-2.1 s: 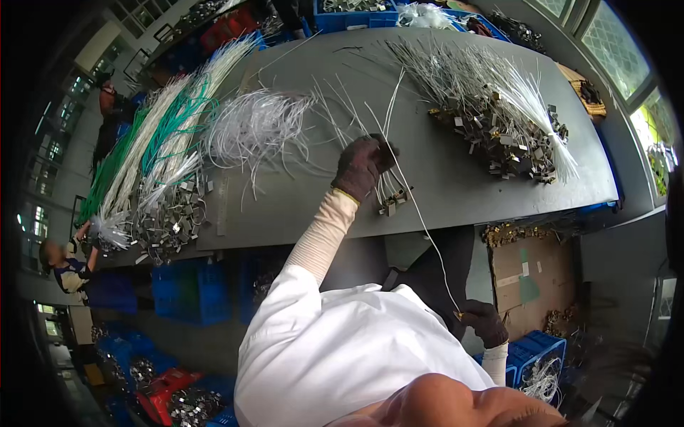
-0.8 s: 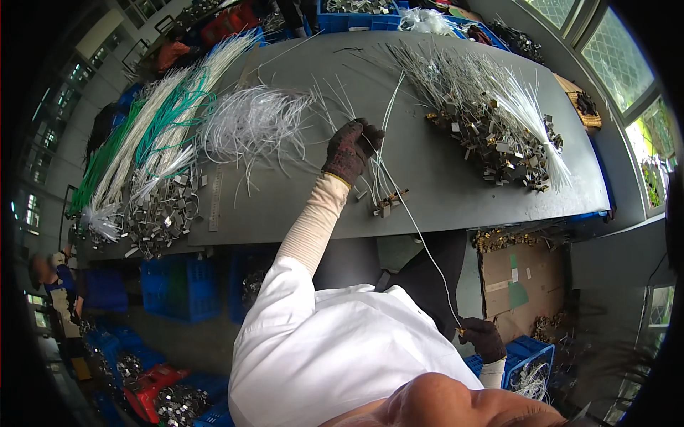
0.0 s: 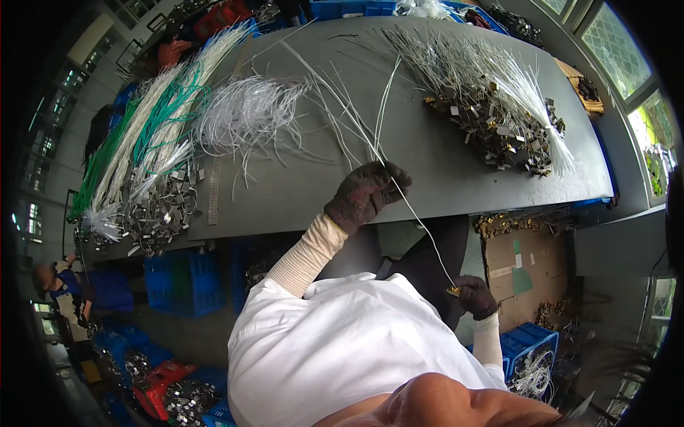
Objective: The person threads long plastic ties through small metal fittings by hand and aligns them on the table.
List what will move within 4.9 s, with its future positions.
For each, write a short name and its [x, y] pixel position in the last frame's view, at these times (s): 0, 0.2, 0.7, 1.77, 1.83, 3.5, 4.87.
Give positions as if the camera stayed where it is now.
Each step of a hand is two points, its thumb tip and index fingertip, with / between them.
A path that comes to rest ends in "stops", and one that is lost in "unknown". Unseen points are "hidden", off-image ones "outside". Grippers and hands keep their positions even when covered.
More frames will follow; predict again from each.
thin wire with brass fitting: [402, 194] [371, 173] [361, 132] [340, 131] stops
thin wire with brass fitting: hidden hidden hidden hidden hidden [411, 154] [430, 220]
clear plastic tube: [329, 89] [319, 96] [346, 98] [334, 138] [334, 138] [334, 138] hidden
clear plastic tube: hidden hidden hidden [294, 146] [293, 151] [315, 182] [304, 176]
left hand: [384, 175]/[393, 168] [390, 203]/[400, 196] [387, 206]/[394, 201] [317, 184]/[317, 183] [313, 187]/[312, 185] [413, 173]/[416, 173] [385, 102]/[391, 100]
right hand: [459, 288]/[453, 288] [430, 257]/[421, 253] [396, 220]/[386, 205] [430, 112]/[429, 94] [428, 106]/[425, 89] [439, 225]/[437, 215] [460, 332]/[462, 322]

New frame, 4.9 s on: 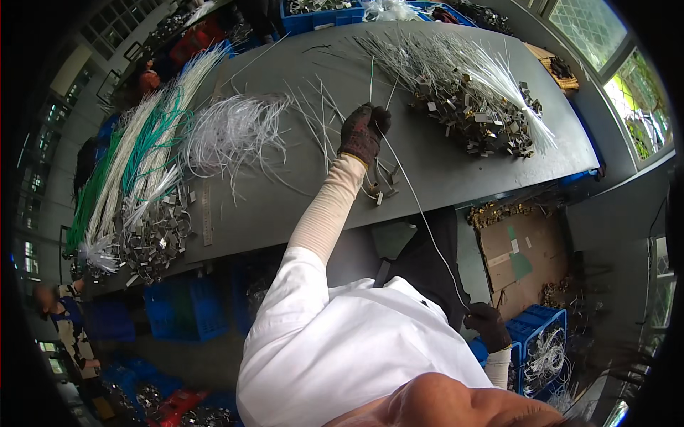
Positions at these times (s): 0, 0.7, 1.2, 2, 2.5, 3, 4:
thin wire with brass fitting: [422, 216] [423, 214] [419, 216] [374, 185] [355, 174] [333, 158] [349, 141]
clear plastic tube: [294, 188] [301, 191] [299, 193] [327, 95] [316, 85] [307, 101] [339, 113]
left hand: [364, 108]/[370, 105] [359, 124]/[360, 120] [361, 125]/[365, 120] [366, 172]/[374, 167] [338, 149]/[347, 145] [378, 218]/[382, 218] [378, 199]/[386, 203]
right hand: [468, 322]/[467, 312] [471, 321]/[469, 309] [468, 322]/[466, 312] [425, 270]/[420, 261] [408, 254]/[402, 244] [387, 242]/[381, 221] [376, 225]/[386, 184]

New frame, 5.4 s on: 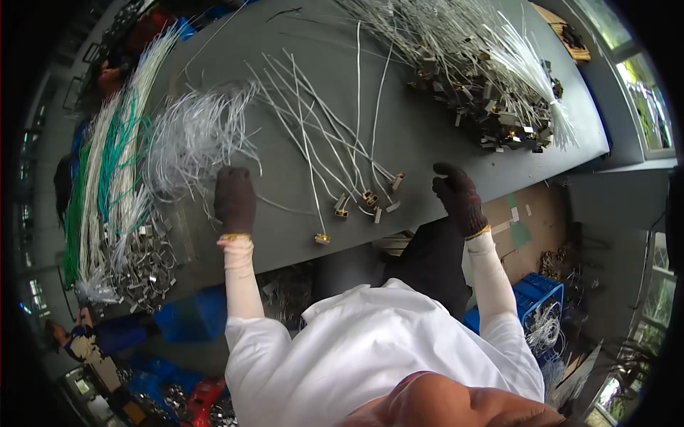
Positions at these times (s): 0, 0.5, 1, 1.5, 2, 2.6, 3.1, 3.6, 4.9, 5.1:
thin wire with brass fitting: hidden hidden hidden [394, 109] [416, 151] [438, 166] [461, 218] [445, 225] [438, 214] [443, 208]
clear plastic tube: hidden [221, 185] [262, 197] [278, 214] [295, 209] [322, 214] hidden hidden hidden hidden
left hand: [246, 177]/[246, 173] [225, 208]/[228, 207] [361, 201]/[363, 192] [392, 205]/[396, 203] [406, 191]/[409, 181] [446, 209]/[448, 207] [441, 154]/[441, 154] [355, 92]/[359, 88] [379, 174]/[392, 164] [402, 183]/[416, 173]
right hand: [437, 181]/[436, 166] [461, 102]/[460, 90] [470, 116]/[472, 93] [456, 131]/[458, 108] [433, 226]/[438, 215] [434, 253]/[437, 244] [470, 316]/[469, 308] [471, 317]/[469, 312] [457, 303]/[458, 300] [460, 301]/[461, 297]

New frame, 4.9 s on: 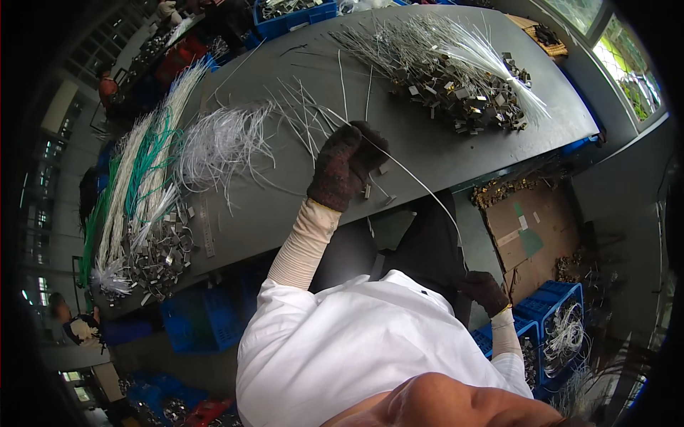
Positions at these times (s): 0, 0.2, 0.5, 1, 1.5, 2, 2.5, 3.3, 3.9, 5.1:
thin wire with brass fitting: [417, 180] [417, 169] [396, 157] [324, 144] [332, 138] [312, 149] [340, 144] [331, 128] [398, 132] hidden
clear plastic tube: hidden hidden hidden [255, 107] [274, 100] [255, 122] [314, 83] [312, 90] [409, 104] hidden
left hand: [353, 132]/[363, 126] [367, 131]/[377, 125] [372, 136]/[383, 133] [376, 195]/[383, 195] [365, 186]/[375, 182] [342, 178]/[350, 171] [345, 170]/[355, 169] [364, 198]/[374, 195] [353, 194]/[382, 203] [284, 213]/[286, 208]
right hand: [459, 287]/[461, 286] [460, 279]/[461, 277] [461, 261]/[457, 255] [392, 227]/[385, 214] [386, 218]/[381, 215] [378, 224]/[374, 218] [379, 241]/[376, 224] [390, 221]/[380, 199] [372, 191]/[368, 179] [309, 195]/[309, 188]

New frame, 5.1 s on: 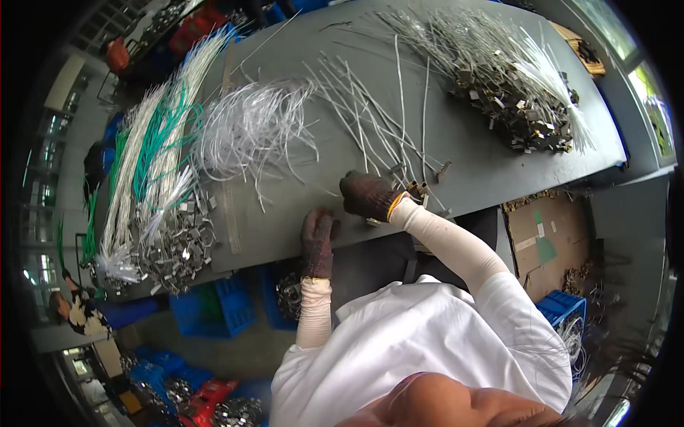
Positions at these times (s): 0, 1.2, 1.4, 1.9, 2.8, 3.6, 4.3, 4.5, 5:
thin wire with brass fitting: hidden [491, 139] [467, 159] [440, 169] [451, 176] [470, 161] [463, 162] [463, 171] hidden
clear plastic tube: [326, 191] [516, 191] [498, 175] [497, 155] [544, 126] [524, 92] [491, 104] [486, 142] hidden
left hand: [327, 215]/[327, 208] [474, 198]/[468, 184] [433, 236]/[434, 214] [345, 251]/[341, 250] [332, 249]/[320, 255] [384, 249]/[382, 256] [407, 248]/[414, 231] [402, 236]/[403, 213] [336, 165]/[324, 162]
right hand: [354, 196]/[353, 187] [503, 200]/[494, 199] [454, 198]/[450, 190] [460, 153]/[450, 151] [527, 123]/[524, 117] [480, 160]/[466, 158] [433, 198]/[422, 180] [404, 233]/[396, 213] [413, 174]/[418, 155]

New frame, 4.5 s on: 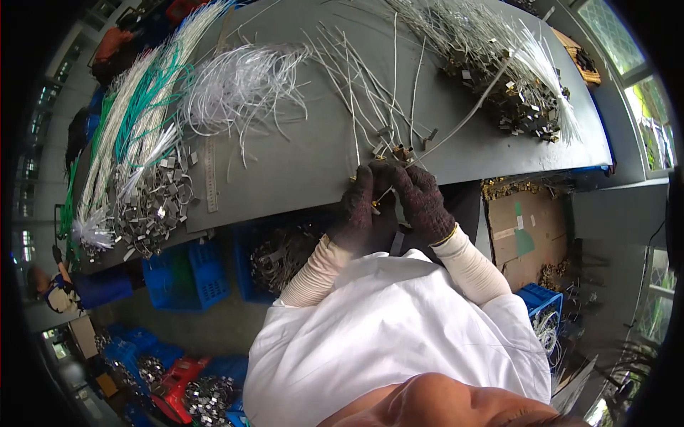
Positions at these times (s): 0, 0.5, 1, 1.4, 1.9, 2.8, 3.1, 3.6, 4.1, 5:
thin wire with brass fitting: hidden hidden hidden hidden hidden [458, 136] [450, 131] [458, 148] [460, 155] [457, 149]
clear plastic tube: hidden [303, 103] [329, 93] [505, 106] [532, 201] [489, 149] [485, 126] [516, 144] [558, 158] [563, 137]
left hand: [389, 191]/[392, 164] [326, 124]/[313, 122] [344, 135]/[341, 138] [421, 159]/[419, 154] [486, 96]/[495, 86] [412, 225]/[421, 210] [386, 269]/[393, 250] [363, 222]/[356, 218] [339, 202]/[337, 201] [318, 196]/[316, 193]
right hand: [391, 187]/[384, 166] [402, 136]/[409, 119] [395, 168]/[388, 162] [484, 156]/[465, 148] [511, 206]/[500, 205] [445, 163]/[443, 151] [468, 136]/[448, 139] [481, 133]/[468, 136] [536, 138]/[529, 130] [547, 135]/[544, 129]

